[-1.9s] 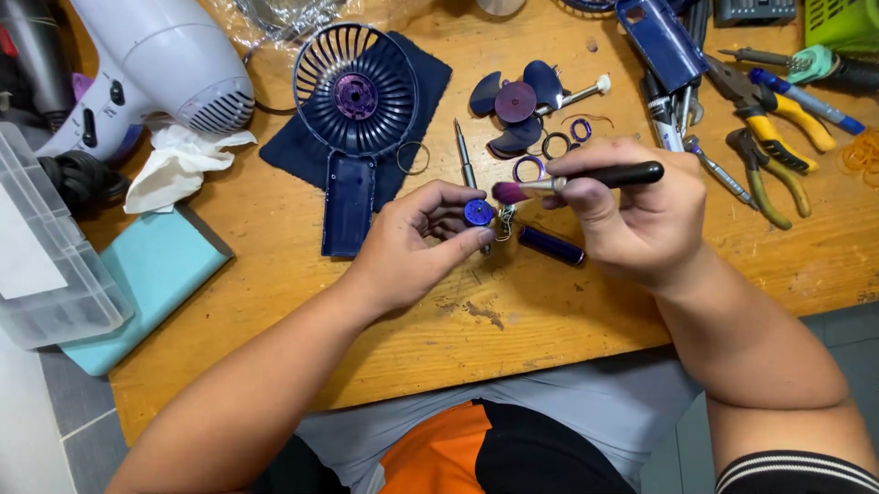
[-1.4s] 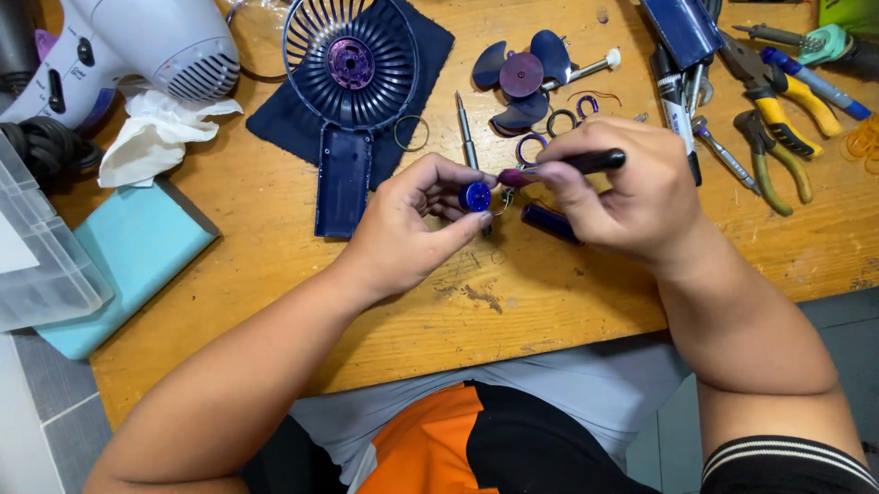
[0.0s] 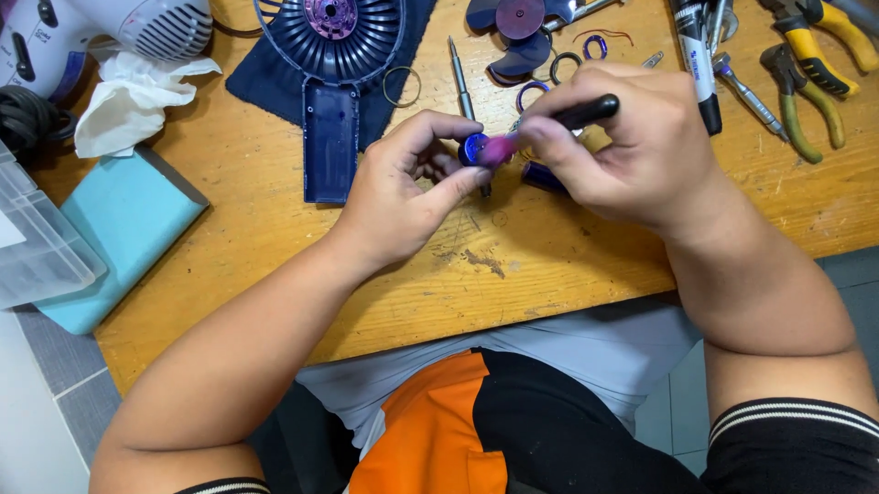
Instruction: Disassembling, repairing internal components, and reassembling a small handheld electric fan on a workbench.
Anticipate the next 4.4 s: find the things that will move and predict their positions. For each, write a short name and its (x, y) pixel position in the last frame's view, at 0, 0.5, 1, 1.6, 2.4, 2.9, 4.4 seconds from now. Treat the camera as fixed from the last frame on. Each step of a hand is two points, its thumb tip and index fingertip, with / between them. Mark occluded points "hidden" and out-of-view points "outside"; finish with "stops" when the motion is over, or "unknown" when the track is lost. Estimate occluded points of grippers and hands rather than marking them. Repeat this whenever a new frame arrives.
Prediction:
makeup brush with black handle and pink bristles: (552, 126) (555, 149) (566, 146) (553, 165) (537, 172) (532, 158) (506, 166)
small round blue fan motor: (475, 148) (454, 137) (481, 173) (464, 172) hidden hidden hidden
small green circuit board: (509, 142) (509, 142) (517, 122) (486, 140) (470, 156) (471, 161) (467, 176)
blue cylindrical battery: (545, 178) (552, 169) (557, 153) (537, 165) (510, 171) hidden hidden
slim grey precision screwdriver: (464, 99) (464, 99) (465, 100) (441, 96) stops
left hand: (484, 176)/(478, 135) (473, 162)/(457, 124) (490, 192)/(479, 161) (474, 174)/(455, 113) (476, 167)/(484, 155) (472, 161)/(478, 155) (477, 165)/(475, 179)
right hand: (540, 114)/(540, 121) (525, 181)/(551, 146) (552, 168)/(583, 144) (533, 183)/(540, 146) (527, 200)/(526, 156) (493, 169)/(492, 139) (508, 164)/(499, 153)

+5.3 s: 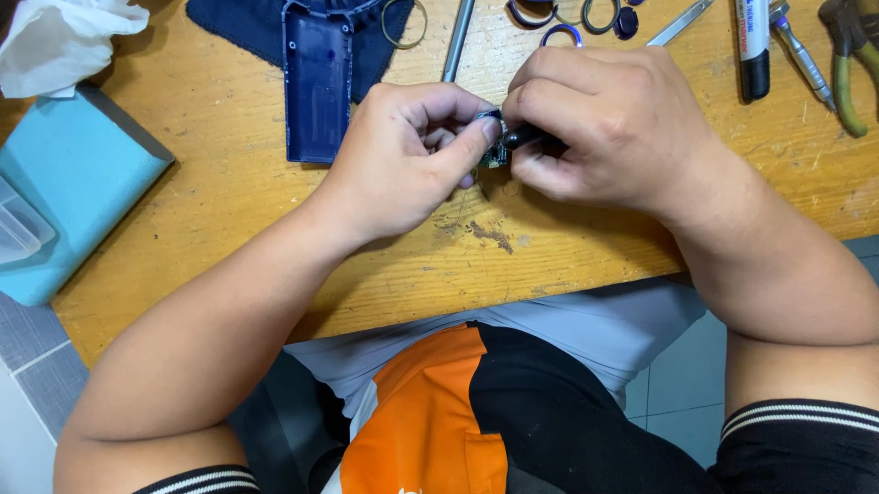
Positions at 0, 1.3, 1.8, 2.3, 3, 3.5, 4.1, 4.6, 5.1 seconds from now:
makeup brush with black handle and pink bristles: (525, 136) (533, 151) (531, 153) (533, 149) (547, 134) (526, 142) (535, 140) (617, 44) (581, 99)
small green circuit board: (494, 140) (493, 136) (494, 134) (493, 129) (490, 129) (495, 130) (495, 134) (495, 136) (506, 161)
blue cylindrical battery: hidden hidden hidden hidden (538, 119) hidden hidden (556, 72) (539, 105)
left hand: (493, 125)/(483, 148) (492, 119)/(494, 135) (494, 118)/(494, 137) (493, 116)/(490, 140) (490, 112)/(490, 131) (492, 112)/(498, 123) (480, 117)/(499, 113) (491, 134)/(511, 105) (506, 137)/(505, 102)
right hand: (524, 127)/(521, 115) (516, 105)/(512, 120) (522, 110)/(520, 123) (517, 115)/(523, 122) (515, 113)/(512, 93) (520, 112)/(519, 110) (505, 126)/(521, 125) (575, 62)/(602, 22) (540, 106)/(552, 78)

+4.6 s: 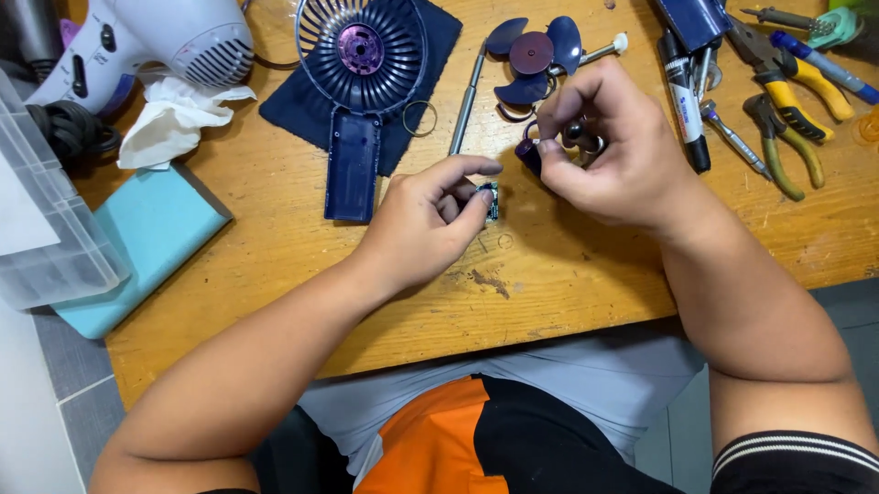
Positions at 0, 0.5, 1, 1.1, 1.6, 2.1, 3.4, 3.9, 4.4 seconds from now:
makeup brush with black handle and pink bristles: (577, 136) (554, 174) (557, 174) (569, 157) (549, 156) (519, 147) stops
small green circuit board: (490, 202) (499, 220) stops
blue cylindrical battery: (532, 155) (520, 177) (523, 187) (523, 187) (523, 187) (505, 184) hidden hidden hidden
left hand: (486, 199)/(501, 178) (497, 201)/(496, 176) (481, 189)/(494, 169) (465, 191)/(487, 168) (487, 222)/(485, 206) (487, 200)/(486, 186) (483, 199)/(481, 192) (479, 202)/(473, 201) (478, 201)/(471, 202)
right hand: (547, 147)/(562, 122) (523, 179)/(529, 159) (527, 174)/(531, 157) (545, 162)/(546, 136) (549, 168)/(545, 136) (510, 199)/(509, 182) (502, 193)/(503, 183) (500, 193)/(506, 187) (494, 196)/(499, 190)

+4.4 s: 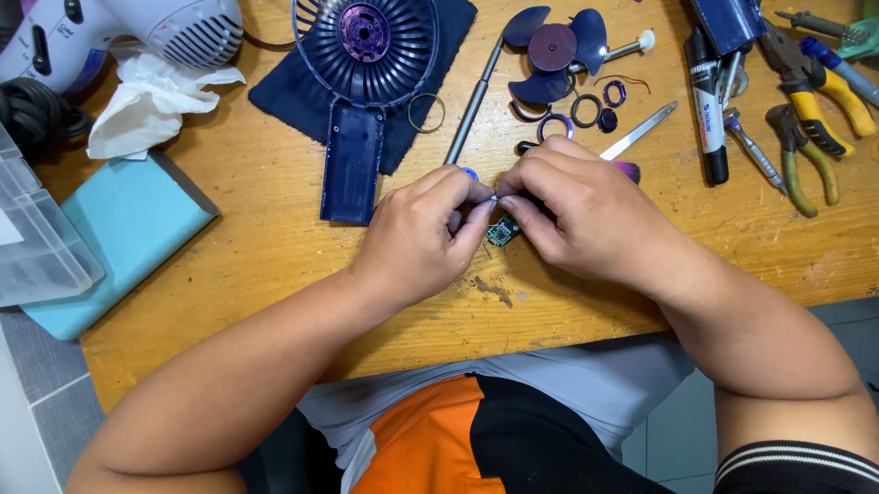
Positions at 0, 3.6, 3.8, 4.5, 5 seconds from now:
small round blue fan motor: (468, 174) (468, 174) (468, 174) (477, 180) (488, 186)
small green circuit board: (503, 231) (503, 231) (503, 231) (543, 202) (529, 201)
left hand: (486, 207)/(478, 208) (476, 221)/(478, 199) (456, 220)/(461, 192) (476, 193)/(474, 164) (487, 203)/(497, 167)

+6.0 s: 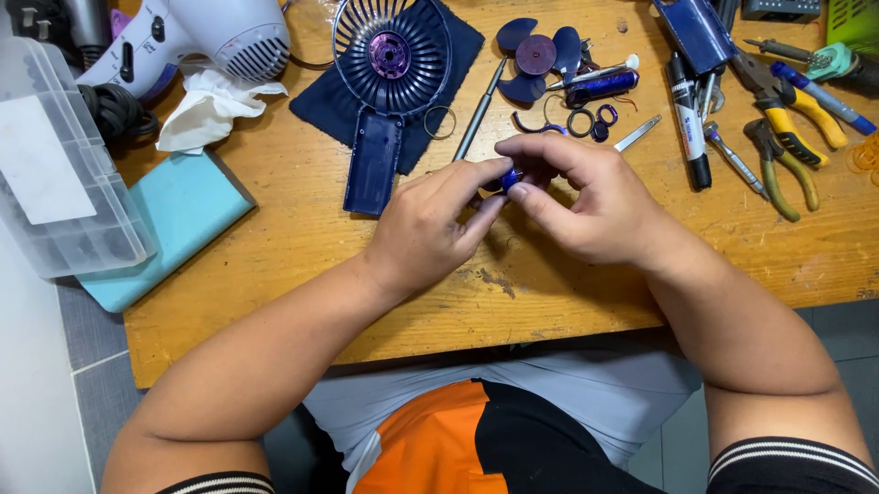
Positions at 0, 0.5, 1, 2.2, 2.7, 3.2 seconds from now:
small round blue fan motor: (507, 178) (503, 175) (485, 189) (491, 185) stops
navy fan housing with grille and handle: (383, 93) (385, 86) (425, 92) (567, 85) (607, 64) (645, 45)
navy cleaning cloth: (341, 102) (341, 102) (341, 102) (392, 77) (409, 86) (374, 74)
left hand: (502, 193)/(512, 165) (421, 142)/(368, 81) (419, 107)/(426, 91) (387, 106)/(385, 110) (408, 118)/(396, 100) (343, 111)/(341, 108)
right hand: (514, 183)/(499, 154) (506, 191)/(502, 154) (480, 203)/(485, 173) (639, 64)/(642, 28) unknown

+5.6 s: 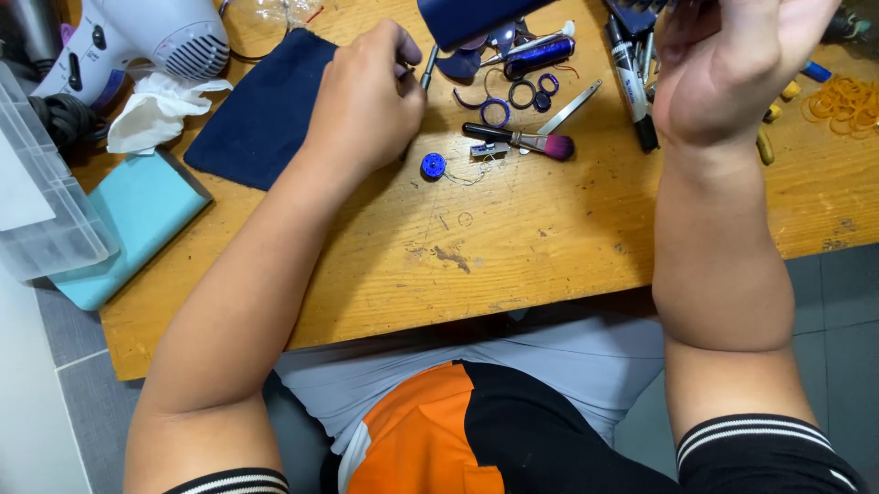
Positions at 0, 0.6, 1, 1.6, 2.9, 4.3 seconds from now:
navy fan housing with grille and handle: (529, 11) (526, 22) (524, 31) (462, 74) (455, 90) (386, 61)
navy cleaning cloth: (268, 113) (268, 113) (277, 107) (353, 112) (392, 182) (374, 187)
left hand: (404, 87)/(414, 68) (516, 90)/(528, 61) (345, 161)/(315, 153) (379, 177)/(388, 170) (398, 186)/(382, 182) (358, 113)/(369, 139)

